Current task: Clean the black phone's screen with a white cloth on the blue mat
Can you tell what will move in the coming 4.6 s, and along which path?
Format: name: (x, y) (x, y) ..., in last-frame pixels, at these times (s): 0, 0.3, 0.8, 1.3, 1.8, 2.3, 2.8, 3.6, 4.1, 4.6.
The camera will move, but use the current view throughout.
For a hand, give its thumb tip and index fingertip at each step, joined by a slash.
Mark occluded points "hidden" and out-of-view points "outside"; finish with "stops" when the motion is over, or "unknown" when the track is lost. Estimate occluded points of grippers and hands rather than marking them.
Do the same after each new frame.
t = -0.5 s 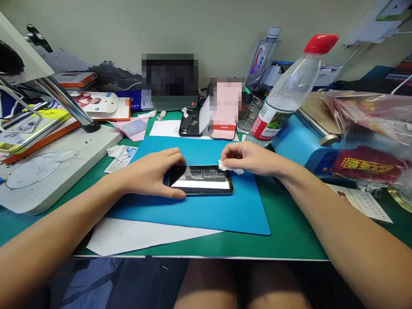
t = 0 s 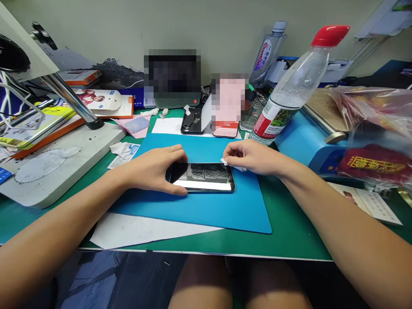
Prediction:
small white cleaning cloth: (229, 164) (222, 165) (223, 165) (223, 170) (213, 166) (217, 173) (216, 172) (214, 166) (207, 171) (192, 170)
left hand: (187, 192)/(184, 167) (187, 193)/(184, 167) (187, 193)/(185, 166) (183, 194)/(185, 166) (183, 194)/(185, 166) (184, 193)/(185, 166) (184, 193)/(185, 167) (185, 192)/(190, 162) (200, 199)/(203, 187) (189, 177)/(193, 178)
right hand: (223, 163)/(226, 163) (220, 167)/(223, 164) (220, 166)/(226, 163) (224, 172)/(226, 171) (216, 168)/(218, 170) (215, 174)/(217, 176) (214, 174)/(213, 177) (215, 163)/(204, 157) (214, 154)/(204, 148) (213, 158)/(204, 152)

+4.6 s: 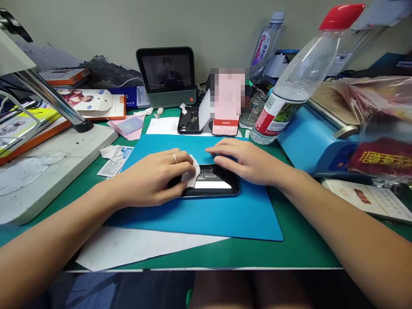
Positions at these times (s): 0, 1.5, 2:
small white cleaning cloth: (192, 173) (204, 184) (208, 178)
left hand: (189, 181)/(194, 182) (206, 207)/(201, 192) (202, 206)/(219, 182)

